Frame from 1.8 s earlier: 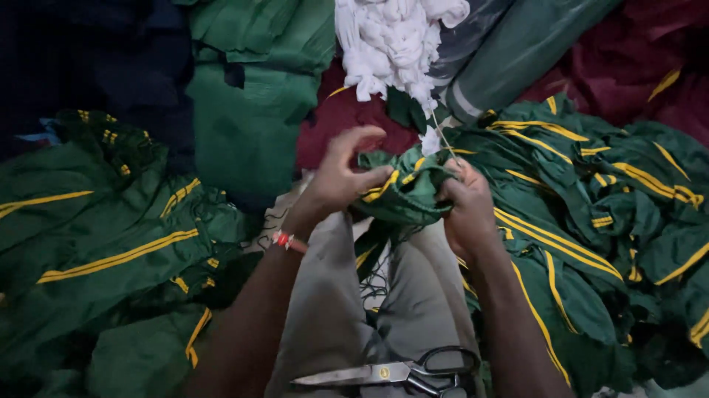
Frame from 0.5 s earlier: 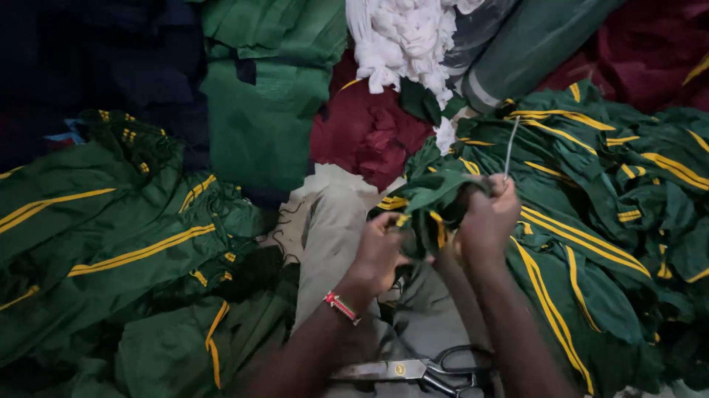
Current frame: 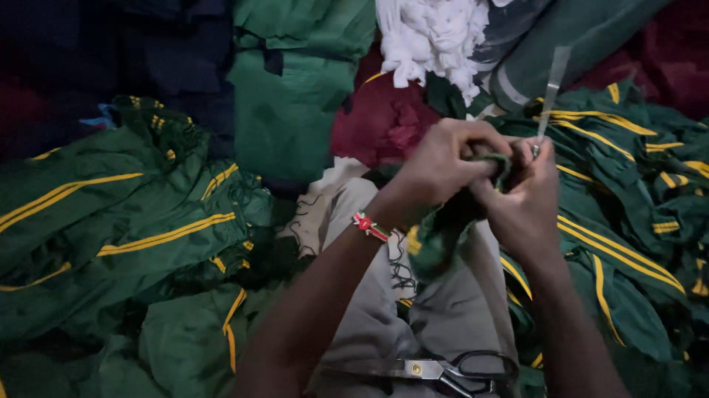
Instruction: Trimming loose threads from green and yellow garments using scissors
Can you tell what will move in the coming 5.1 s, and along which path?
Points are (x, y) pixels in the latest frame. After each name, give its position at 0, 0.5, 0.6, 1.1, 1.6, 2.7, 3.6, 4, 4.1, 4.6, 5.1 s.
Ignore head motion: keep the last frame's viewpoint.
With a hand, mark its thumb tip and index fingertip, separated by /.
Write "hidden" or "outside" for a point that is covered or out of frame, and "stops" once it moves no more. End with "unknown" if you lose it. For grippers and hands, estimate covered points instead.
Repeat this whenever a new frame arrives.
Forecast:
green garment with yellow stripes: (454, 216) (454, 208) (467, 218) (445, 234) (448, 243) (448, 234) (451, 224) (448, 225) (447, 225) (446, 230) (449, 221)
long metal threading needle: (549, 99) (585, 130) (586, 129) (480, 205) (476, 216) hidden hidden hidden hidden hidden hidden
left hand: (483, 164)/(508, 146) (395, 188)/(413, 169) (425, 203)/(454, 191) (450, 212)/(463, 195) (464, 230)/(482, 212) (427, 196)/(436, 188) (442, 187)/(447, 179) (456, 195)/(448, 199) (454, 194)/(445, 199) (456, 201)/(449, 201) (432, 181)/(430, 180)
right hand: (481, 173)/(516, 161) (546, 192)/(581, 180) (542, 188)/(577, 176) (520, 198)/(551, 236) (489, 209)/(494, 214) (470, 187)/(474, 192) (469, 184)/(479, 179) (460, 192)/(471, 183) (459, 194)/(470, 188) (459, 174)/(463, 196) (513, 198)/(504, 208)

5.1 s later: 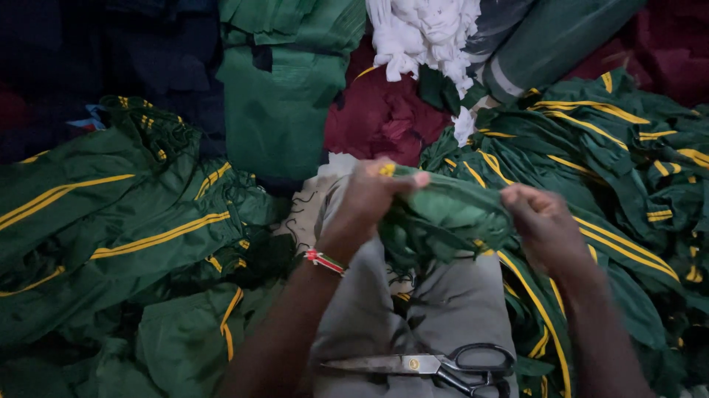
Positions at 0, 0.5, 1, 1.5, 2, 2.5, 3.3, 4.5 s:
green garment with yellow stripes: (443, 218) (449, 224) (446, 222) (446, 230) (450, 228) (451, 212) (442, 226) (444, 233)
left hand: (425, 178)/(423, 177) (447, 187)/(444, 180) (413, 187)/(428, 173) (446, 195)/(449, 187) (448, 193)/(438, 198) (416, 180)/(416, 211) (436, 179)/(435, 173) (429, 208)/(440, 197)
right hand: (507, 193)/(498, 204) (481, 171)/(484, 179) (472, 184)/(481, 183) (464, 178)/(468, 190) (508, 197)/(495, 195) (522, 187)/(520, 179) (462, 181)/(475, 178) (479, 191)/(488, 189)

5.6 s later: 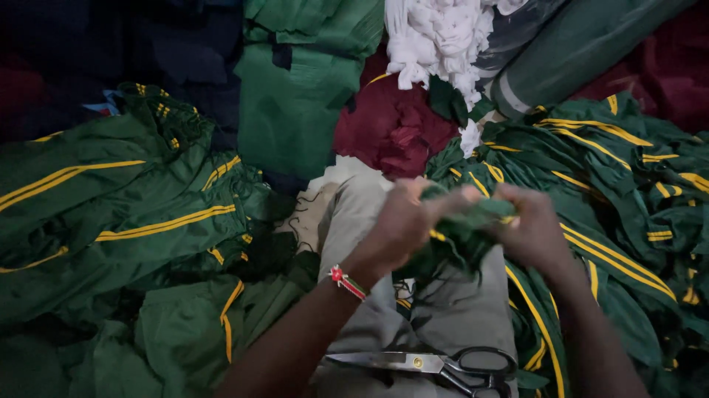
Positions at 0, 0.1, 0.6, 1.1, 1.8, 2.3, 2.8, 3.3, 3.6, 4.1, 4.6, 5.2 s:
green garment with yellow stripes: (460, 232) (457, 227) (458, 236) (444, 247) (466, 236) (466, 241) (473, 244) (464, 236) (470, 225) (463, 240) (466, 247) (466, 257)
left hand: (470, 193)/(445, 217) (464, 198)/(435, 228) (463, 184)/(465, 193) (437, 198)/(449, 177) (438, 203)/(454, 180) (473, 215)/(473, 217) (483, 207)/(459, 220) (455, 205)/(433, 226) (464, 182)/(434, 211) (474, 191)/(485, 182) (460, 206)/(465, 202) (435, 240)/(460, 221)
right hand: (495, 214)/(511, 218) (525, 202)/(532, 205) (474, 200)/(491, 190) (450, 200)/(462, 184) (492, 189)/(504, 185) (485, 190)/(496, 205) (528, 215)/(518, 221) (519, 210)/(538, 207) (502, 242)/(528, 156) (463, 195)/(475, 166) (483, 197)/(483, 190) (489, 226)/(501, 229)

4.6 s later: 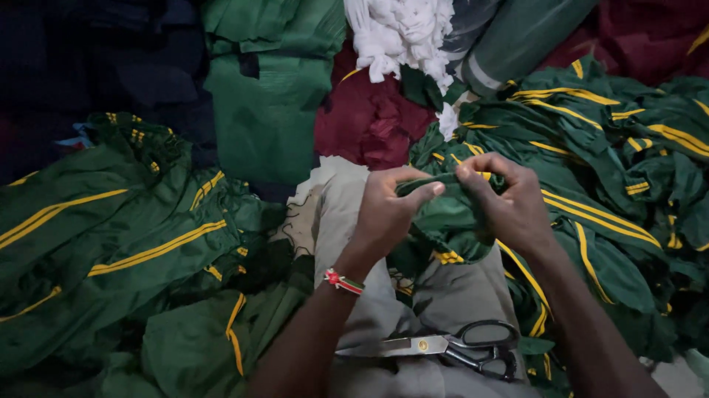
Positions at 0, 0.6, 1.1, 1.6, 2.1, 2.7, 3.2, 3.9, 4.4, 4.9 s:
green garment with yellow stripes: (449, 223) (451, 234) (457, 238) (456, 231) (427, 210) (447, 214) (434, 195) (375, 201) (350, 198) (409, 184)
long metal threading needle: hidden hidden hidden hidden hidden (509, 164) (562, 177) (610, 188) (624, 204) (498, 193)
dark green drawstring cord: hidden hidden hidden hidden hidden hidden hidden (527, 184) (509, 208) (479, 202)
left hand: (436, 186)/(441, 180) (419, 222)/(441, 200) (448, 219)/(459, 200) (450, 180)/(447, 169) (421, 153)/(438, 161) (470, 192)/(457, 168) (421, 173)/(416, 191) (329, 165)/(312, 180) (274, 160)/(281, 178) (412, 187)/(411, 206)
right hand: (457, 173)/(456, 167) (469, 201)/(480, 202) (490, 192)/(496, 201) (474, 186)/(479, 202) (464, 187)/(449, 177) (499, 151)/(465, 158) (585, 137)/(569, 146) (636, 175)/(640, 180) (670, 189)/(665, 182) (513, 182)/(500, 193)

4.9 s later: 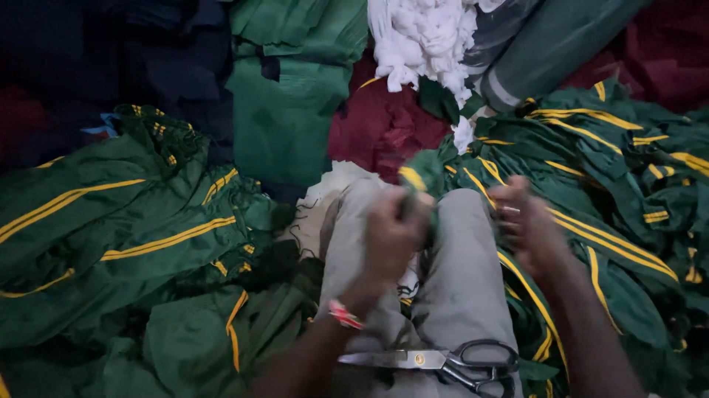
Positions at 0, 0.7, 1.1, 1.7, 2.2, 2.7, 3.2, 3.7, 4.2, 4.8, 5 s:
green garment with yellow stripes: (419, 193) (462, 227) (463, 226) (443, 215) (432, 229) (465, 213) (507, 273) (458, 250) stops
black-handled tailor's scissors: (427, 359) (427, 359) (427, 359) (427, 359) (427, 359) (427, 359) (427, 359) (427, 359) (425, 352) (496, 292) (485, 280)
long metal threading needle: (510, 209) hidden hidden hidden (534, 246) hidden hidden hidden hidden hidden hidden
dark green drawstring cord: (489, 216) (405, 193) (403, 199) (365, 187) (344, 180) hidden hidden hidden hidden (390, 245) (391, 249)
left hand: (422, 196)/(419, 215) (436, 188)/(439, 184) (415, 162)/(418, 170) (441, 160)/(443, 150) (344, 142)/(354, 146) (480, 116)/(474, 124) (412, 144)/(426, 154) (492, 202)/(488, 212) (422, 233)/(425, 243) (380, 205)/(397, 200) (393, 207)/(387, 199)
right hand: (525, 198)/(512, 209) (523, 213)/(515, 210) (521, 210)/(507, 205) (476, 192)/(478, 160) (519, 277)/(503, 251) (516, 233)/(515, 224) (650, 353)/(632, 309) (532, 349)/(539, 335) (490, 372)/(498, 372) (517, 359)/(530, 350) (506, 299)/(506, 317)

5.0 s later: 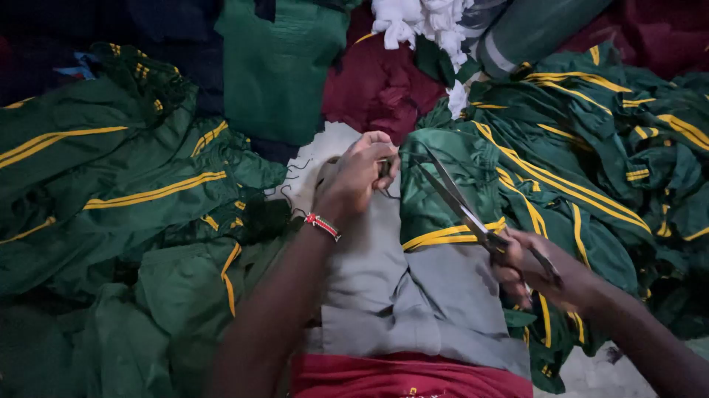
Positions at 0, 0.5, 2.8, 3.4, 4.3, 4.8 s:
black-handled tailor's scissors: (479, 227) (436, 213) (421, 286) stops
long metal threading needle: hidden hidden (445, 167) (440, 146) (433, 121) (430, 120)
dark green drawstring cord: (390, 192) hidden (407, 177) (408, 167) (408, 154) (408, 154)
left hand: (394, 148)/(387, 142) (374, 161)/(375, 153) unknown
right hand: (501, 236)/(499, 255) (447, 269)/(479, 238) (462, 150)/(478, 166) (443, 108)/(448, 117) (437, 110)/(435, 108) (434, 111)/(434, 108)

